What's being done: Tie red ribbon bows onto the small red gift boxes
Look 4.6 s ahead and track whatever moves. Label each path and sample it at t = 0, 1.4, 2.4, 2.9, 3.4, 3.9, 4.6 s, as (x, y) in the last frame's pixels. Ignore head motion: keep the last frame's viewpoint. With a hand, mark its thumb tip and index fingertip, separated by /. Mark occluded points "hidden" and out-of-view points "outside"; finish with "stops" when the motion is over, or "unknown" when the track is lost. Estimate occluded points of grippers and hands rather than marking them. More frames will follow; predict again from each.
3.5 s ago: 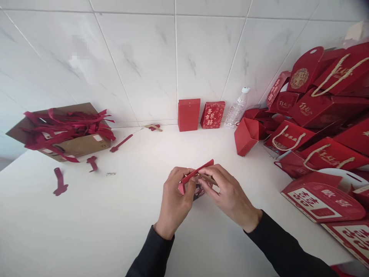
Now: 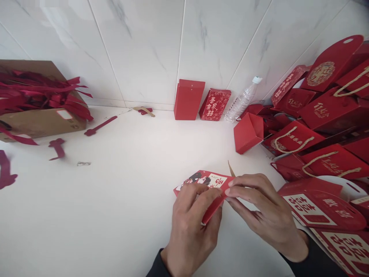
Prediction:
red gift box with couple illustration: (206, 187) (206, 194) (206, 192) (206, 191) (207, 197) (210, 198) (211, 198)
tan handle strap: (232, 171) (218, 181) (228, 189) (232, 192) (225, 190) (233, 191) (225, 182)
left hand: (214, 203)/(224, 192) (207, 186)/(203, 179) (212, 207)/(213, 190) (212, 206)/(214, 189) (204, 196)/(200, 181) (208, 193)/(212, 187) (211, 192)/(215, 187)
right hand: (232, 192)/(226, 192) (215, 180)/(214, 186) (220, 189)/(217, 186) (222, 191)/(222, 188) (213, 188)/(213, 192) (217, 185)/(216, 188) (222, 183)/(215, 181)

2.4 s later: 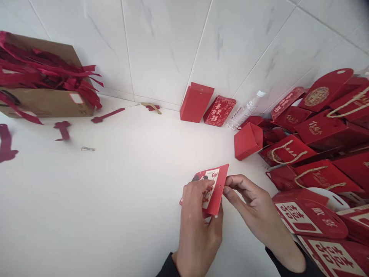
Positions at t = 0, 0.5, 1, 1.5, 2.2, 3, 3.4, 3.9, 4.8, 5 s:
red gift box with couple illustration: (209, 188) (209, 187) (210, 191) (213, 193) (215, 192) (217, 184) (215, 187) (218, 190) (216, 194) (217, 193)
tan handle strap: (230, 186) (233, 190) (229, 186) (235, 188) (230, 179) (249, 158) (245, 160) (222, 174) (244, 183) (242, 181)
left hand: (212, 203)/(217, 186) (214, 202)/(218, 185) (208, 191)/(205, 177) (212, 188)/(216, 183) (215, 187)/(218, 183) (219, 189)/(222, 184) (219, 190)/(222, 184) (213, 181)/(225, 195) (220, 180)/(221, 191) (221, 182)/(223, 191)
right hand: (222, 185)/(219, 184) (224, 188)/(224, 186) (218, 184)/(215, 188) (221, 181)/(219, 185) (226, 179)/(220, 177) (249, 170)/(238, 164) (247, 165)/(265, 147) (234, 171)/(222, 167) (235, 176)/(229, 178) (235, 177)/(229, 181)

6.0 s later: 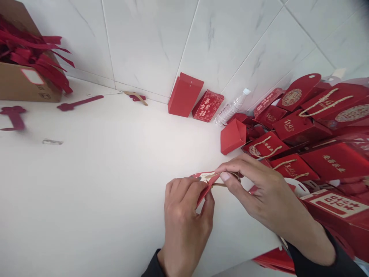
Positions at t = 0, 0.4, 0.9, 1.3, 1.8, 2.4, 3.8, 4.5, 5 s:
red gift box with couple illustration: (205, 186) (203, 189) (202, 190) (200, 194) (202, 193) (199, 192) (199, 185) stops
tan handle strap: (232, 179) (228, 175) (226, 170) (225, 175) (232, 179) (228, 179) (227, 178) (228, 178) (230, 180)
left hand: (204, 190)/(213, 188) (205, 190)/(214, 187) (205, 190)/(212, 186) (210, 195)/(213, 185) (207, 195)/(212, 197) (211, 198)/(219, 197) (206, 198)/(215, 196) (207, 198)/(214, 195) (206, 198)/(211, 194)
right hand: (224, 173)/(216, 176) (216, 173)/(213, 180) (213, 170)/(209, 176) (210, 170)/(206, 174) (222, 175)/(218, 181) (215, 181)/(213, 190) (212, 181)/(210, 190) (212, 182)/(210, 190) (215, 186)/(212, 191)

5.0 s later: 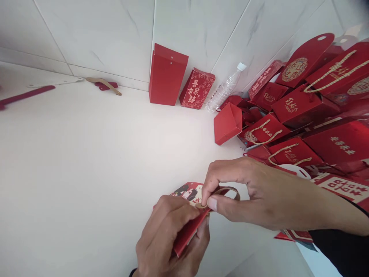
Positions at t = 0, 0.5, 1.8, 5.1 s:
red gift box with couple illustration: (190, 203) (188, 204) (185, 214) outside
tan handle strap: (227, 191) (229, 195) (226, 190) outside
left hand: (199, 214)/(203, 213) (199, 214)/(203, 213) (199, 211)/(202, 201) unknown
right hand: (208, 201)/(205, 209) (214, 207)/(206, 209) (213, 214)/(201, 200) unknown

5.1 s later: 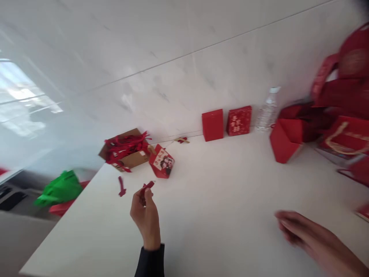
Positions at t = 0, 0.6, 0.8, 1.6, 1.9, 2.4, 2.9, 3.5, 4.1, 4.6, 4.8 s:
plain red gift box: (285, 140) (285, 140) (285, 140) (252, 168) (231, 193) (231, 193) (231, 193) (232, 193) (237, 208) (235, 211) (240, 211)
dark red ribbon strap: (146, 189) (216, 207) (217, 208) (203, 209) (207, 212) (230, 232) (234, 225) (266, 220) (266, 196) (262, 197) (289, 219)
left hand: (147, 187)/(148, 188) (217, 203)/(215, 210) (218, 205)/(217, 212) (200, 204)/(204, 212) (203, 206)/(207, 219) (225, 225)/(227, 243) (206, 211)/(207, 234) (225, 191)/(224, 187) (225, 199)/(227, 197) (227, 201)/(230, 200) (235, 215)/(239, 213)

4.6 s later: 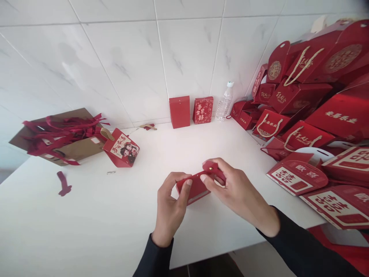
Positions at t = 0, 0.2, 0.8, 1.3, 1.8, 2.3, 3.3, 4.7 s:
dark red ribbon strap: (216, 171) (231, 184) (242, 190) (237, 201) (240, 206) (233, 197) (238, 203) (228, 167)
left hand: (189, 180)/(191, 178) (195, 190)/(197, 188) (197, 189)/(196, 177) (235, 202)/(229, 197) (230, 196)/(231, 205) (223, 195)/(225, 199) (215, 190)/(229, 215) (191, 188)/(184, 176)
right hand: (203, 175)/(205, 171) (221, 168)/(221, 175) (230, 173)/(228, 174) (228, 180)/(219, 176) (226, 187)/(224, 191) (231, 199)/(223, 196) (232, 204)/(226, 203) (219, 166)/(215, 166)

